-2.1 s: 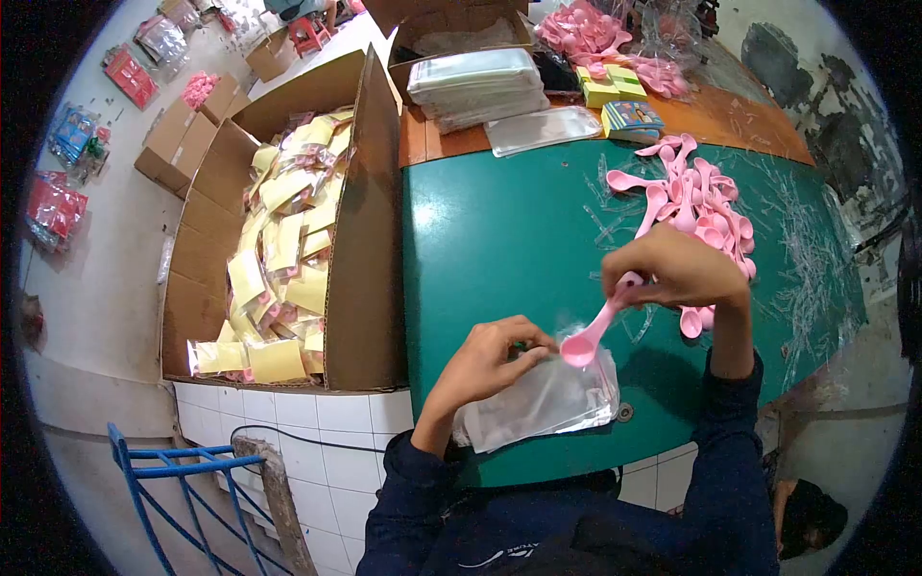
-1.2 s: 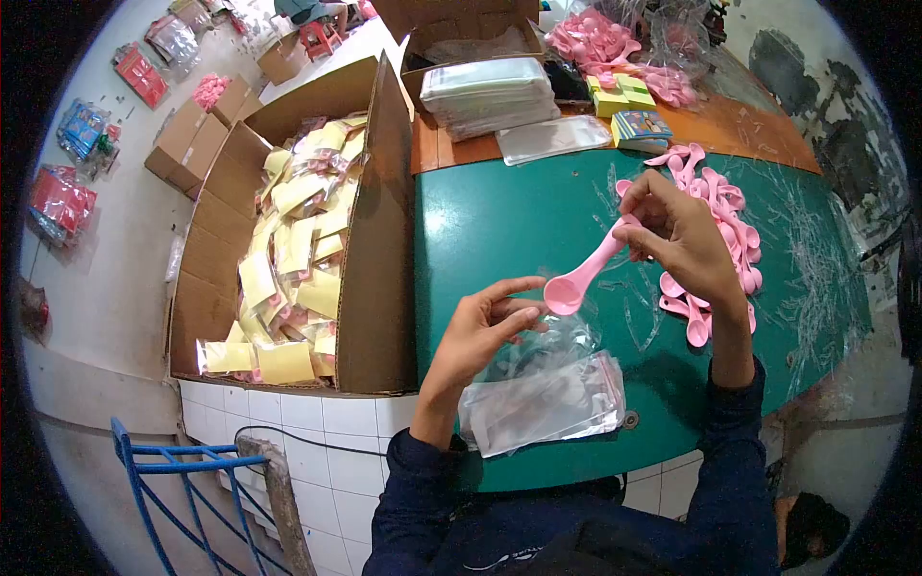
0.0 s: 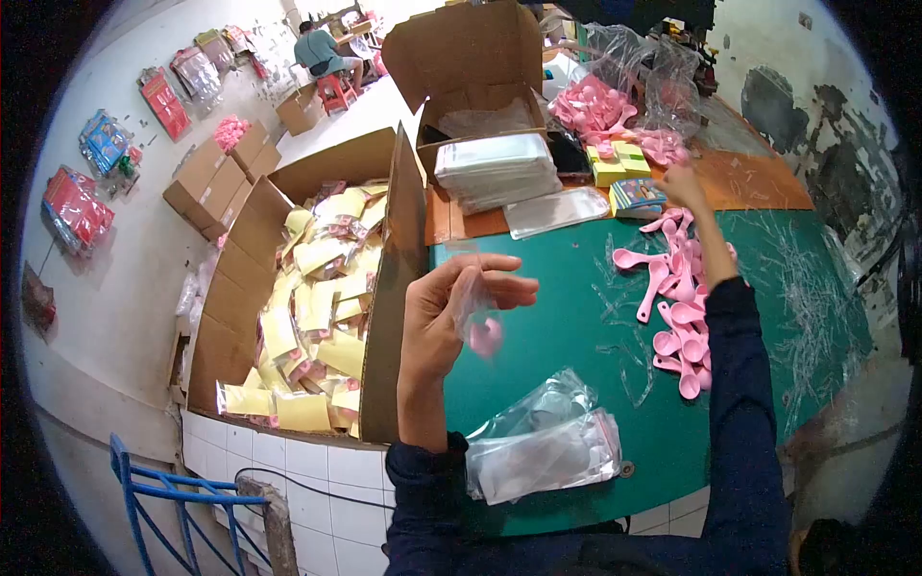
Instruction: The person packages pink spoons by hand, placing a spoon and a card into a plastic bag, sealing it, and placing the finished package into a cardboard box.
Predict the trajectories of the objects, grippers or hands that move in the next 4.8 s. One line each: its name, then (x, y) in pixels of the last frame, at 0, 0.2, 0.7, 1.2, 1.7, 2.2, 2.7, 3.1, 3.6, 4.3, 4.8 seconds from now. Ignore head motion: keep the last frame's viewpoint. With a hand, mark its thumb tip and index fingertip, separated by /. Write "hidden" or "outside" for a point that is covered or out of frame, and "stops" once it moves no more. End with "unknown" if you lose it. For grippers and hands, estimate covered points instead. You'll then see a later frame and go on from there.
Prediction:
pink plastic spoon: (486, 336) (454, 346) (490, 339) (509, 341) (516, 367) (536, 305) (551, 287) hidden hidden hidden hidden
clear plastic bag: (477, 317) (450, 312) (487, 324) (508, 328) (522, 352) (541, 291) (546, 277) (519, 313) (520, 313) (516, 325) (524, 318)
picture card with yellow back: (638, 192) (632, 191) (632, 191) (545, 258) (537, 331) (535, 283) (530, 275) (515, 298) (516, 301) (509, 313) (521, 309)
left hand: (475, 266)/(508, 268) (452, 254)/(478, 274) (469, 269)/(497, 283) (519, 288)/(534, 293) (554, 316)/(558, 292) (513, 301)/(511, 273) (508, 301)/(481, 277) (504, 355)/(495, 326) (501, 350)/(498, 331) (508, 352)/(523, 345) (516, 365)/(515, 346)
right hand: (657, 184)/(662, 177) (645, 189)/(657, 180) (659, 182)/(668, 169) (600, 241)/(602, 224) (562, 317)/(567, 301) (584, 285)/(597, 280) (565, 278)/(569, 269) (530, 359)/(529, 342) (520, 371)/(523, 359) (623, 291)/(621, 251) (552, 353)/(553, 339)

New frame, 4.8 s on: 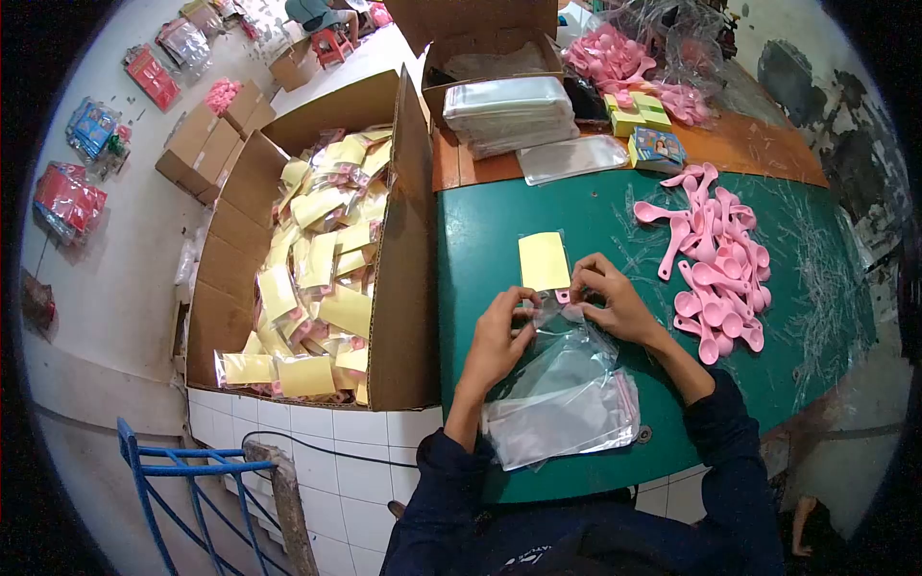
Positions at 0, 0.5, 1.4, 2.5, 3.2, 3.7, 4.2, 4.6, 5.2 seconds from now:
clear plastic bag: (546, 271) (542, 270) (510, 247) (489, 240) stops
picture card with yellow back: (545, 261) (541, 265) (509, 242) (489, 234) stops
pink plastic spoon: (673, 245) (673, 245) hidden (609, 311) (615, 274) (594, 293) (547, 365) (549, 354) (534, 329)
clear plastic bag: (565, 360) (565, 360) (565, 360) (562, 342) (568, 349) (566, 336) (553, 353) (564, 331) (549, 308)
picture card with yellow back: hidden hidden hidden hidden hidden (661, 147) (661, 147) (657, 145) (647, 178)
left hand: (535, 321)/(534, 300) (531, 308)/(523, 308) (506, 279)/(493, 256) (558, 333)/(558, 323) (562, 338)/(564, 327) (562, 323)/(559, 300) (547, 318)/(563, 326) (524, 300)/(551, 313) (548, 272)/(562, 283)
right hand: (573, 309)/(575, 294) (571, 291)/(571, 294) (648, 257)/(638, 246) (606, 294)/(609, 279) (629, 246)/(625, 240) (607, 266)/(609, 246) (589, 334)/(580, 316) (667, 141)/(678, 147) (670, 161)/(666, 152)

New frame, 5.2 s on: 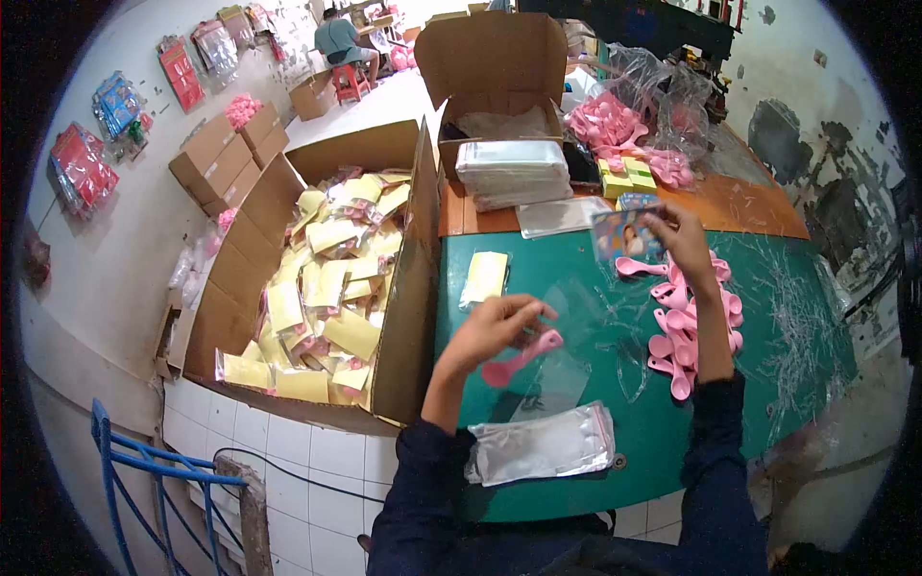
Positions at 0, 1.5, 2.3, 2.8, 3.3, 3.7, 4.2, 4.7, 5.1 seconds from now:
pink plastic spoon: (521, 359) (570, 321) (562, 326) (557, 328) (564, 327) (574, 336) (577, 338) stops
clear plastic bag: (536, 338) (571, 310) (562, 312) (553, 316) stops
picture card with yellow back: (627, 233) (569, 301) (565, 299) (557, 301) (557, 300) (562, 307) stops
left hand: (537, 307)/(548, 318) (542, 321)/(542, 288) (534, 346)/(532, 323) (531, 338)/(528, 315) (540, 344)/(552, 333) (545, 359)/(551, 341) (549, 354)/(544, 349) (548, 351)/(540, 351) (547, 354)/(543, 328)
right hand: (647, 218)/(644, 211) (590, 306)/(602, 304) (545, 364)/(549, 352) (575, 377)/(580, 364) (581, 361)/(588, 321) (582, 359)/(587, 347) (586, 348)/(588, 349) (586, 339)/(591, 337) (586, 341)/(580, 329)

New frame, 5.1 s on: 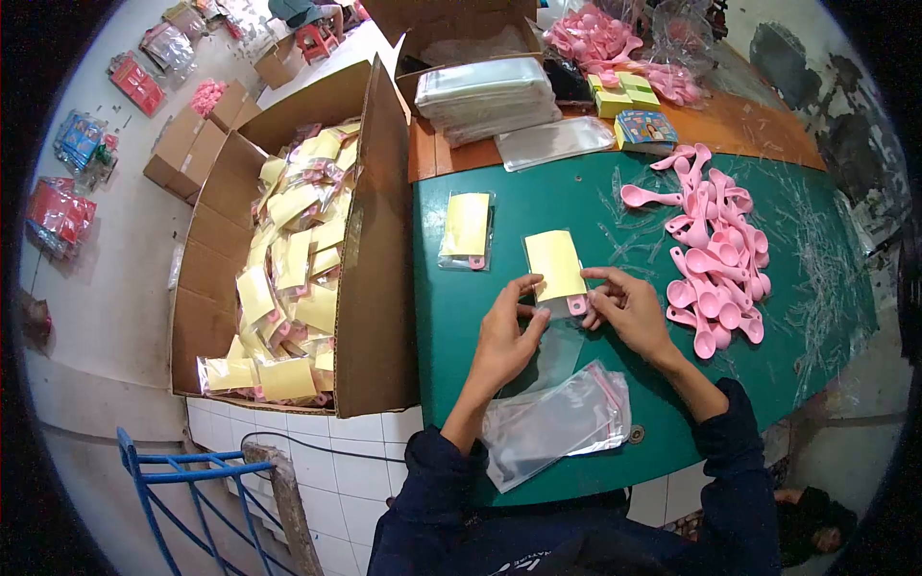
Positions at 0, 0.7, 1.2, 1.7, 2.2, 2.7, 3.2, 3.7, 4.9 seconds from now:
pink plastic spoon: (575, 302) (488, 181) (488, 181) (488, 181) (488, 181) (488, 181) (488, 181) (488, 181) hidden
clear plastic bag: (556, 272) (458, 188) stops
picture card with yellow back: (555, 265) (452, 188) stops
pink plastic spoon: (648, 197) (652, 164) (611, 302) (594, 321) (567, 263) (556, 304) (564, 337) (574, 350) (504, 288)
clear plastic bag: (549, 357) (559, 347) (536, 307) (535, 319) (542, 330) (549, 328) (557, 339) (569, 345) (518, 266)
left hand: (545, 314)/(537, 282) (545, 343)/(540, 320) (528, 305)/(512, 274) (528, 306)/(520, 280) (545, 319)/(543, 291) (541, 314)/(542, 281) (555, 329)/(529, 264) (560, 340)/(555, 281) (517, 224)/(522, 222)
right hand: (591, 296)/(583, 279) (668, 180)/(669, 167) (629, 226)/(621, 214) (574, 288)/(578, 269) (592, 226)/(593, 199) (574, 278)/(571, 249) (555, 306)/(541, 290) (561, 275)/(568, 281) (669, 115)/(680, 110)

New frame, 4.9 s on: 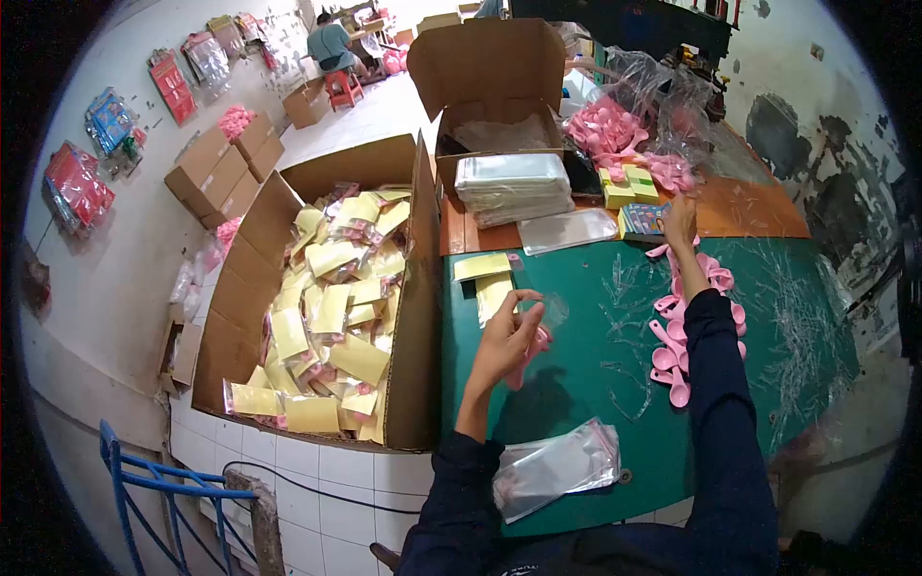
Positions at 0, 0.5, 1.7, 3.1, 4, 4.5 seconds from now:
pink plastic spoon: (530, 353) (544, 374) (546, 378) (573, 308) (559, 360) (561, 373)
clear plastic bag: (536, 337) (543, 371) (548, 370) (573, 300) (545, 343) (548, 357)
picture card with yellow back: (645, 219) (605, 305) (603, 345) (570, 291) (543, 330) (546, 341)
left hand: (540, 305)/(542, 303) (559, 335)/(571, 344) (573, 346)/(578, 348) (535, 322)/(517, 299) (536, 387)/(526, 360) (538, 393)/(532, 362)
right hand: (665, 207)/(675, 201) (629, 293)/(626, 283) (623, 331)/(622, 319) (594, 307)/(597, 295) (554, 409)/(557, 395) (678, 309)/(679, 310)

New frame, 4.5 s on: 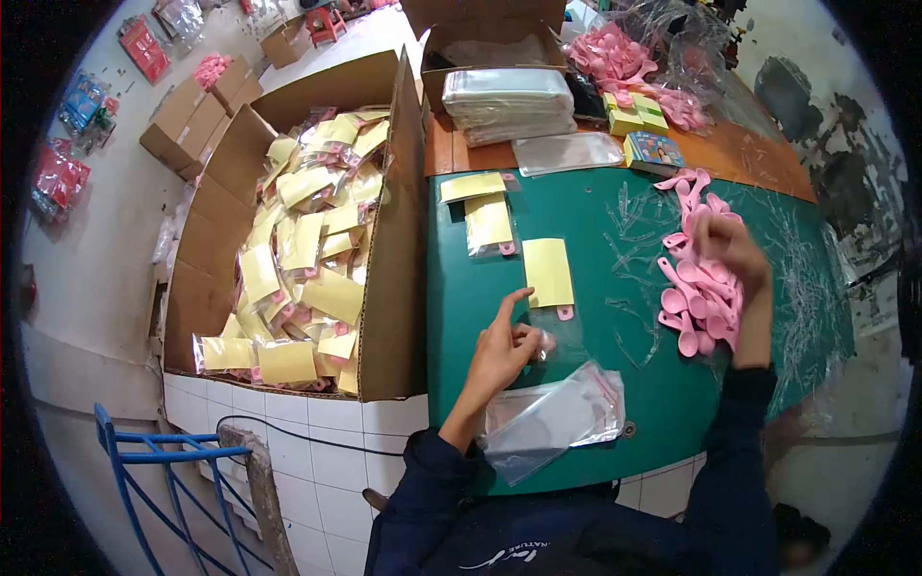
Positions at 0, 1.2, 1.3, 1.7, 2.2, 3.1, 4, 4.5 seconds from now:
pink plastic spoon: (565, 310) (573, 318) (572, 319) (569, 319) (524, 241) stops
clear plastic bag: (550, 291) (556, 282) (554, 284) (552, 284) (515, 205) (521, 211) stops
picture card with yellow back: (547, 272) (556, 277) (554, 278) (552, 277) (515, 198) (522, 204) stops
pink plastic spoon: hidden (679, 277) (679, 277) (679, 277) (672, 279) (622, 347) (604, 332) (617, 325)
clear plastic bag: hidden (553, 420) (553, 420) (553, 420) (553, 420) (553, 411) (550, 376) (544, 379)
left hand: (537, 332)/(530, 296) (545, 327)/(537, 327) (543, 325)/(534, 327) (543, 327)/(536, 315) (495, 246)/(488, 215) (564, 382)/(573, 365) (556, 357)/(553, 327) (562, 357)/(555, 323)
right hand: (699, 247)/(699, 248) (587, 309)/(590, 312) (585, 310)/(589, 311) (581, 310)/(583, 298) (670, 269)/(676, 254) (639, 314)/(638, 308) (635, 304)/(637, 293) (653, 296)/(655, 285)

